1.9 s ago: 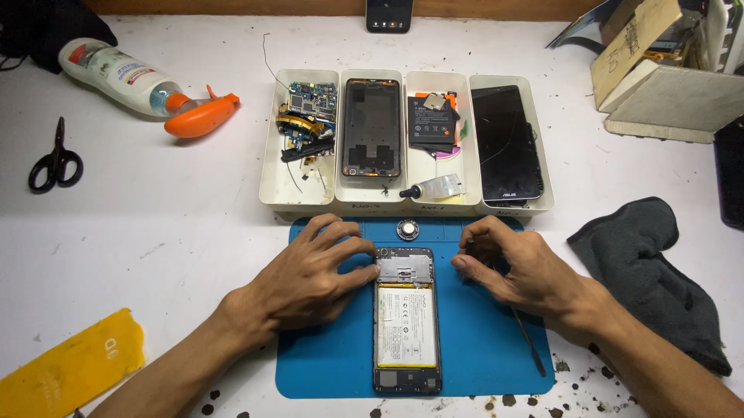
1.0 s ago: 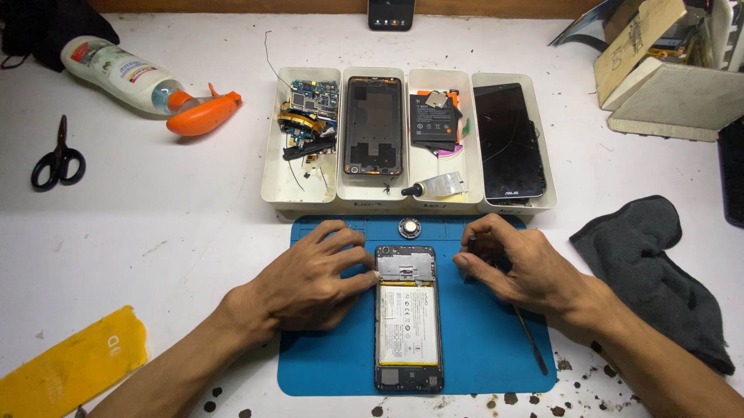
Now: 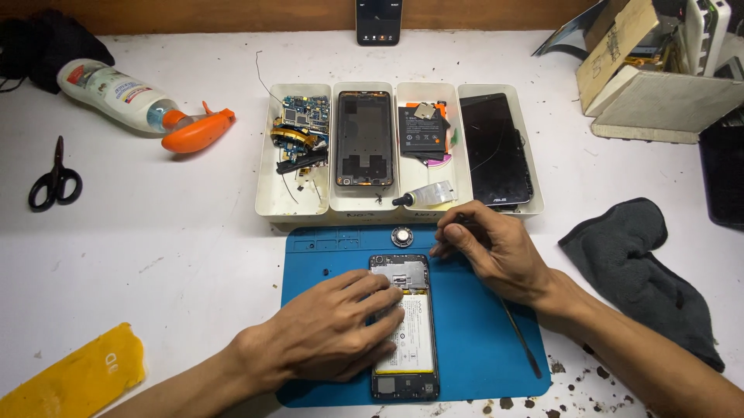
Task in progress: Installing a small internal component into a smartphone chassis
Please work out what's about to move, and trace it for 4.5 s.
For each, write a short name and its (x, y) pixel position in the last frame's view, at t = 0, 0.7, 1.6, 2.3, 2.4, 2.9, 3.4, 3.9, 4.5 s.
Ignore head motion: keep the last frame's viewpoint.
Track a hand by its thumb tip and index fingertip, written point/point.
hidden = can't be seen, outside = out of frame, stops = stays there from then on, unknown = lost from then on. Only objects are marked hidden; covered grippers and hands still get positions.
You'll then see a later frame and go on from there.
small black precision screwdriver: (451, 240) (435, 240) (442, 237) (437, 240) stops
right hand: (448, 233)/(441, 227) (436, 228)/(431, 226) (428, 248)/(430, 240) (427, 251)/(420, 216) (426, 249)/(426, 215) (429, 254)/(428, 235) (432, 246)/(430, 223) (433, 252)/(430, 231) (433, 251)/(430, 231)

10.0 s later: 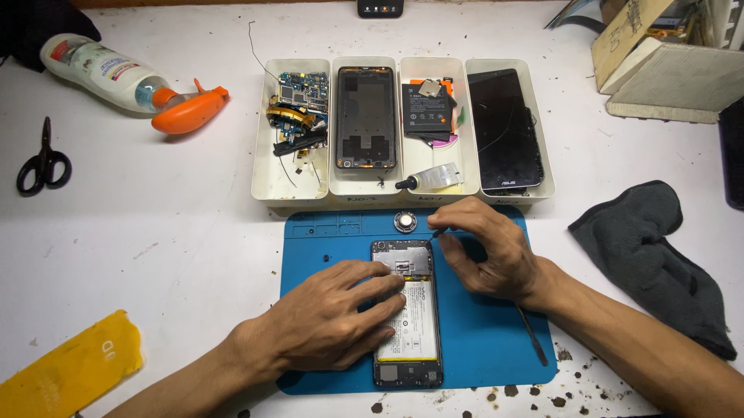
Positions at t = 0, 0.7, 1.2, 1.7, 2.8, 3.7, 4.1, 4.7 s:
small black precision screwdriver: (437, 233) (433, 220) (437, 220) (420, 225) (429, 229) (424, 234) (422, 232) (429, 235)
left hand: (396, 328)/(403, 300) (394, 325)/(402, 291) (407, 285)/(406, 230) (406, 279)/(404, 233) (409, 286)/(405, 230) stops
right hand: (442, 238)/(435, 222) (438, 226)/(443, 217) (437, 224)/(442, 216) (432, 224)/(428, 227) (447, 250)/(430, 236) (440, 248)/(424, 236) (440, 247)/(423, 235) (443, 249)/(428, 240)

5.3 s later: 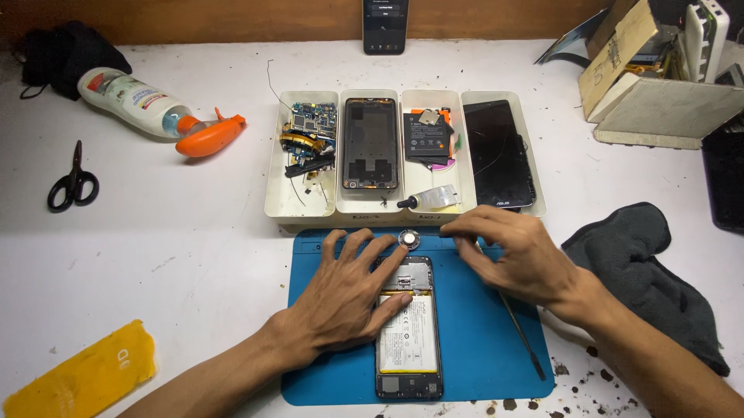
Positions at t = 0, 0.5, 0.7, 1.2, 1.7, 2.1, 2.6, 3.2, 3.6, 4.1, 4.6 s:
small black precision screwdriver: (448, 235) (444, 248) (445, 244) (442, 243) (437, 248) (435, 249) (434, 249) (438, 244) stops
left hand: (410, 300)/(407, 247) (410, 298)/(405, 248) (410, 300)/(403, 246) (411, 299)/(407, 248) (409, 304)/(402, 265) (422, 408)/(443, 400) (419, 405)/(442, 397) (422, 403)/(439, 394) stops
right hand: (456, 246)/(443, 230) (448, 264)/(432, 243) (449, 263)/(432, 237) (447, 242)/(441, 228) (443, 245)/(438, 235) (444, 244)/(438, 233) (442, 246)/(437, 237) (437, 250)/(431, 235) (438, 254)/(439, 221) (437, 253)/(438, 235) (439, 253)/(440, 234)

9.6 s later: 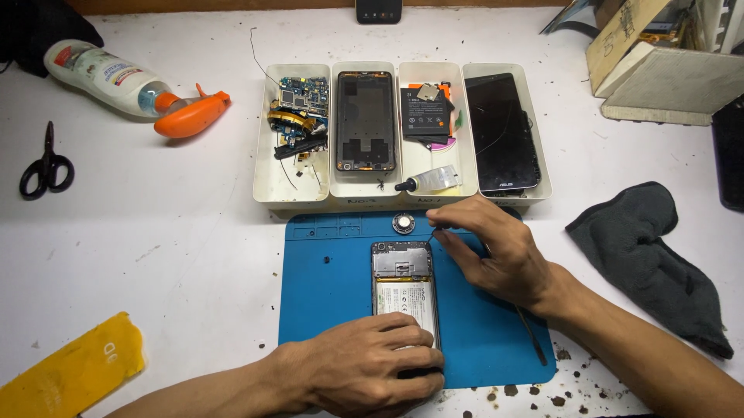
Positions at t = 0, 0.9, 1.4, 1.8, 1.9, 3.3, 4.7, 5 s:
small black precision screwdriver: (436, 230) (436, 233) (436, 235) (435, 233) (434, 232) (371, 239) (413, 220) (435, 225)
left hand: (426, 397)/(439, 384) (427, 398)/(441, 384) (427, 399)/(440, 383) (428, 396)/(440, 383) (429, 397)/(439, 383) (418, 402)/(434, 384) (415, 401)/(433, 385) (416, 360)/(421, 340)
right hand: (439, 235)/(432, 218) (437, 240)/(437, 227) (434, 245)/(435, 226) (439, 239)/(434, 222) (431, 249)/(432, 221) (381, 246)/(375, 235) (419, 232)/(412, 225) (449, 231)/(437, 217)

